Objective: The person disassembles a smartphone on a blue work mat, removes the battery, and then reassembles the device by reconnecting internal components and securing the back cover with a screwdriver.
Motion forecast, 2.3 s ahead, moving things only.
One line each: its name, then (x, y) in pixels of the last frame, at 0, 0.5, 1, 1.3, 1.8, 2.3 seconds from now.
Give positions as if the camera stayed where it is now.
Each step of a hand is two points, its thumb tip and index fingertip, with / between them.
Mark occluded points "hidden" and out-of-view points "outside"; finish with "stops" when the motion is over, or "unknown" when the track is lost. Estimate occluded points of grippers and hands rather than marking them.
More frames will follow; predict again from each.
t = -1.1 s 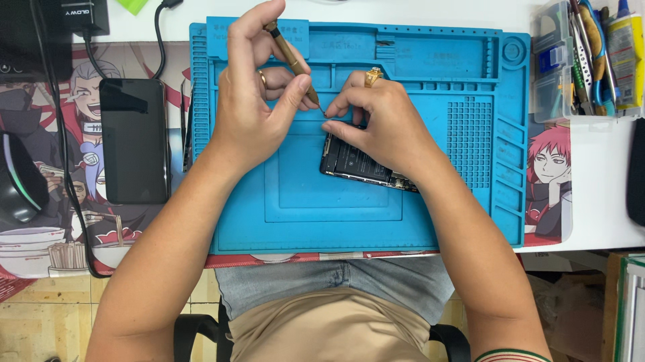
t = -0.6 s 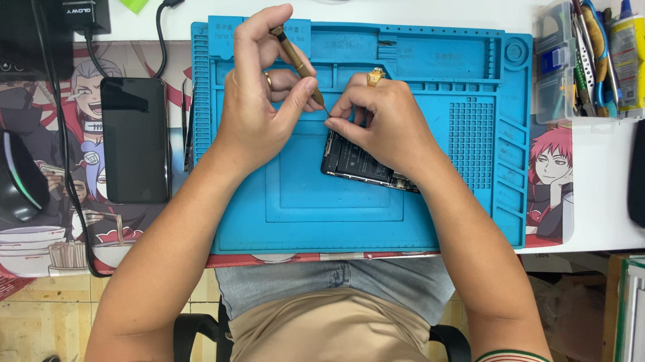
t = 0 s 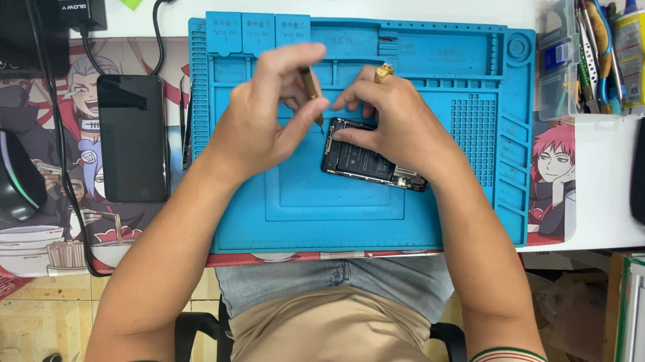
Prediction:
brown precision screwdriver: (310, 93) (335, 119) hidden hidden hidden (326, 113)
left hand: (324, 105)/(316, 53) (340, 133)/(350, 104) (345, 138)/(366, 135) (352, 150)/(360, 142) (346, 147)/(361, 144) (347, 123)/(353, 106)
right hand: (334, 140)/(335, 110) (329, 137)/(349, 122) (347, 133)/(346, 123) (345, 133)/(349, 125) (348, 134)/(349, 125) (329, 130)/(341, 124)

